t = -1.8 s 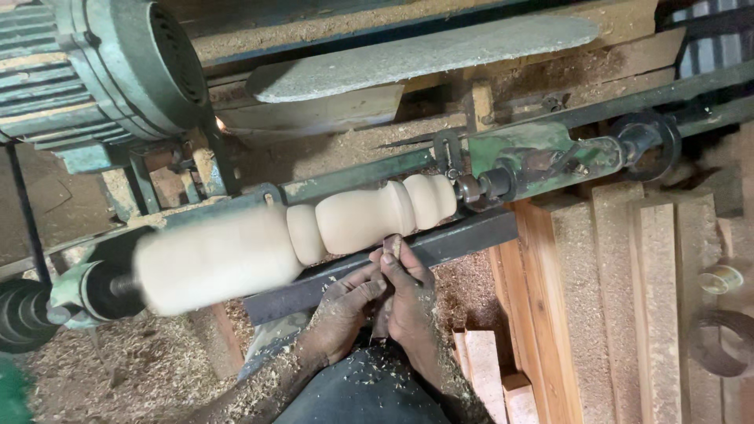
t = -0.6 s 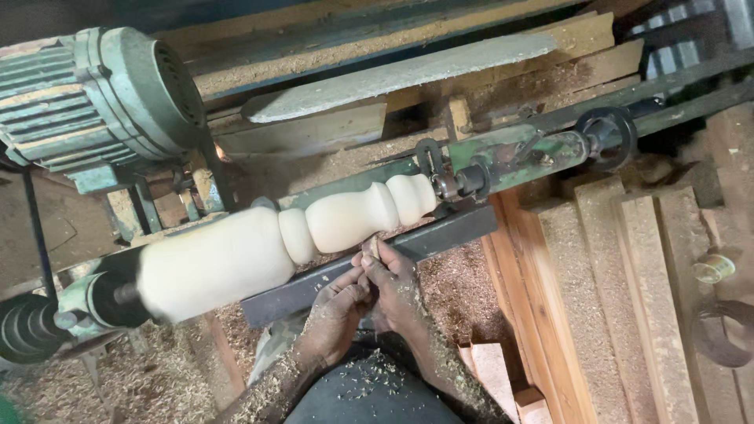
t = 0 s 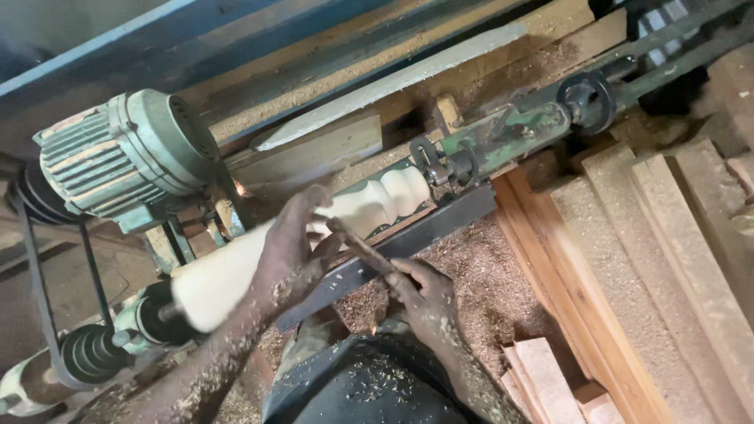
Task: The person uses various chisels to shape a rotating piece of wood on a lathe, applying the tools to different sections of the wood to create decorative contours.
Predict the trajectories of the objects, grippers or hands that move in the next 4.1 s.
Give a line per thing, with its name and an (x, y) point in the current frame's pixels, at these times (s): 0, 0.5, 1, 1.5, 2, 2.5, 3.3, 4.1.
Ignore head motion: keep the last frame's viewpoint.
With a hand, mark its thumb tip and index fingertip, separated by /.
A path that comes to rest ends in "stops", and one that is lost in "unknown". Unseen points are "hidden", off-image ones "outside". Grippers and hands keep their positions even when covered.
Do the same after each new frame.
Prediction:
flat metal chisel: (370, 256) (323, 238) (324, 231) (347, 244) (314, 236) (320, 235) (328, 227) (316, 230)
left hand: (345, 239)/(339, 205) (317, 224)/(311, 210) (313, 185)/(323, 180) (332, 250)/(334, 246) (315, 243)/(313, 225) (315, 242)/(316, 220) (324, 236)/(326, 211) (310, 238)/(311, 211)
right hand: (385, 277)/(385, 262) (328, 253)/(332, 238) (335, 255)/(344, 238) (344, 269)/(363, 254) (321, 255)/(323, 241) (328, 257)/(326, 244) (332, 255)/(332, 240) (329, 256)/(323, 239)

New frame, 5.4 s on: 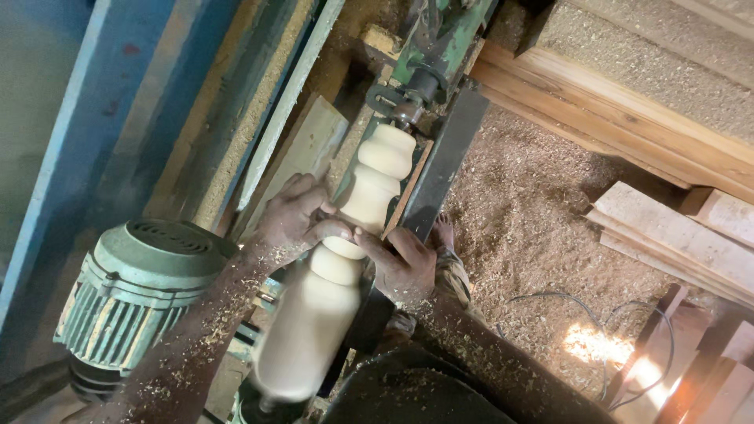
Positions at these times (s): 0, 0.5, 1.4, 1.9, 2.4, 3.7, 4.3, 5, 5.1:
flat metal chisel: (345, 223) (352, 219) (365, 205) (371, 201) (370, 192) (413, 263) (399, 266) (405, 251) (406, 251)
left hand: (348, 236)/(326, 210) (352, 231)/(328, 208) (364, 216)/(342, 193) (369, 214)/(346, 191) (369, 205)/(347, 183) (367, 250)/(381, 246) (375, 258)/(365, 229) (387, 239)/(376, 207) (386, 240)/(373, 208)
right hand: (373, 242)/(360, 234) (371, 238)/(365, 229) (389, 235)/(376, 215) (392, 233)/(381, 211) (389, 225)/(382, 205) (376, 234)/(373, 241) (362, 242)/(367, 253) (374, 218)/(373, 231) (374, 219)/(372, 230)

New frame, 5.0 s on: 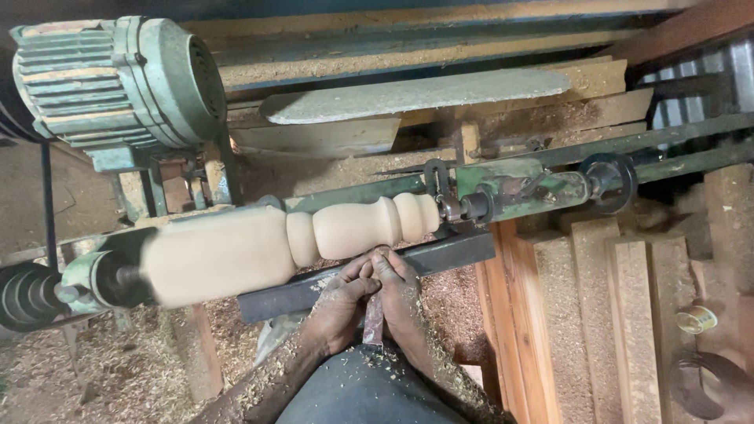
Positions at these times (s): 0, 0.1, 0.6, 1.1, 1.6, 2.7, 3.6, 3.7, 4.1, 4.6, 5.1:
flat metal chisel: (376, 302) (377, 303) (367, 306) (369, 304) (414, 249) (397, 234) (409, 254) (410, 254) (414, 251) (396, 248) (422, 258)
left hand: (377, 284)/(386, 253) (376, 285)/(386, 252) (362, 288)/(365, 253) (362, 304)/(365, 267) (400, 235)/(417, 240) (362, 234)/(388, 228) (403, 245)/(409, 235) (404, 246)/(409, 238) (411, 243)/(406, 226) (389, 245)/(384, 223) (421, 252)/(412, 241)
right hand: (376, 257)/(367, 264) (375, 258)/(366, 263) (355, 261)/(354, 275) (358, 278)/(350, 280) (419, 270)/(425, 253) (401, 255)/(405, 247) (409, 257)/(421, 271) (408, 258)/(421, 271) (409, 257)/(419, 269) (401, 256)/(415, 270) (414, 262)/(422, 273)

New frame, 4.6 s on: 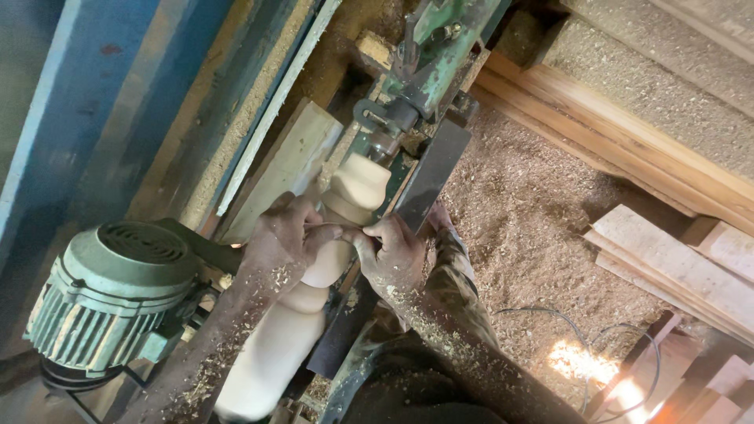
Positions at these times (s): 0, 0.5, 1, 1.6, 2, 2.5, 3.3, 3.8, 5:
flat metal chisel: (344, 227) (370, 214) (358, 207) (351, 169) (266, 236) (313, 358) (384, 228) (387, 225) (391, 218)
left hand: (337, 230)/(315, 219) (359, 213)/(341, 213) (335, 213)/(319, 203) (330, 164)/(329, 157) (252, 305)/(251, 299) (221, 374)/(219, 343) (352, 220)/(350, 201) (359, 218)/(361, 201) (367, 208)/(363, 190)
right hand: (354, 229)/(374, 229) (374, 221)/(388, 222) (365, 213)/(376, 214) (380, 186)/(386, 173) (302, 175)/(299, 170) (249, 336)/(247, 331) (350, 206)/(347, 214) (349, 207)/(347, 218) (354, 201)/(363, 211)

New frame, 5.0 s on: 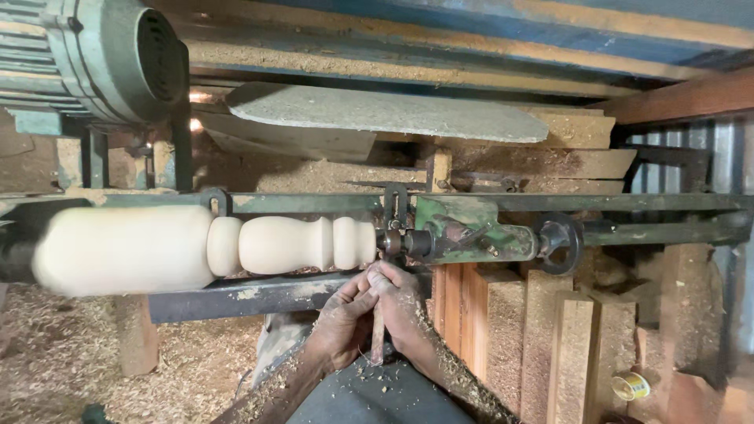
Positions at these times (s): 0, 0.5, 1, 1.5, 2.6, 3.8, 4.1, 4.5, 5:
flat metal chisel: (378, 316) (373, 318) (370, 319) (378, 319) (367, 316) (357, 321) stops
left hand: (373, 289)/(382, 270) (366, 292)/(373, 272) (364, 293)/(371, 275) (377, 289)/(385, 267) (361, 289)/(370, 271) (354, 295)/(363, 277) (352, 297)/(360, 276) (348, 301)/(354, 280) (354, 297)/(361, 277)
right hand: (371, 273)/(368, 286) (368, 273)/(363, 285) (366, 274)/(359, 282) (374, 272)/(371, 283) (364, 271)/(360, 282) (356, 276)/(350, 288) stops

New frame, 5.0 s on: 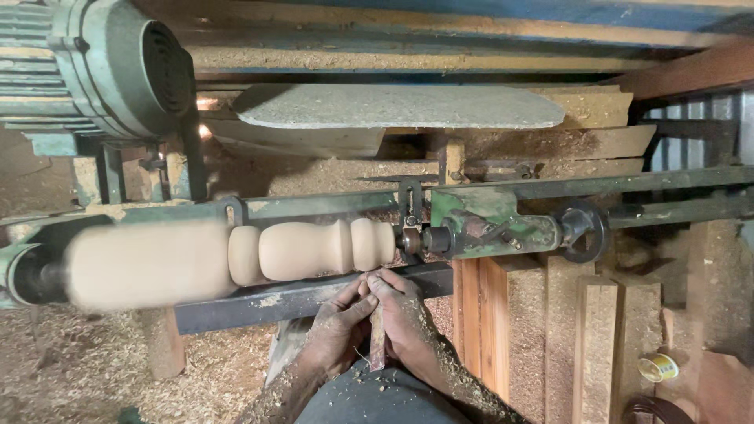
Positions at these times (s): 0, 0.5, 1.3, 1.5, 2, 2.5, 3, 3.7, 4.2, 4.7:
flat metal chisel: (377, 320) (384, 329) (394, 264) (372, 256) (358, 268) (355, 273) (353, 270) (369, 272) (352, 275) (347, 257)
left hand: (371, 297)/(377, 275) (371, 311)/(377, 287) (388, 261)/(397, 252) (373, 256)/(377, 239) (359, 261)/(357, 241) (347, 265)/(351, 248) (355, 266)/(353, 246) (361, 263)/(359, 244) (349, 276)/(345, 246) (325, 238)/(338, 235)
right hand: (371, 277)/(365, 289) (374, 291)/(365, 285) (399, 286)/(414, 273) (370, 278)/(380, 267) (357, 293)/(366, 286) (345, 287)/(357, 285) (348, 287)/(359, 283) (354, 289)/(365, 282) (348, 291)/(355, 287) (345, 290)/(355, 284)

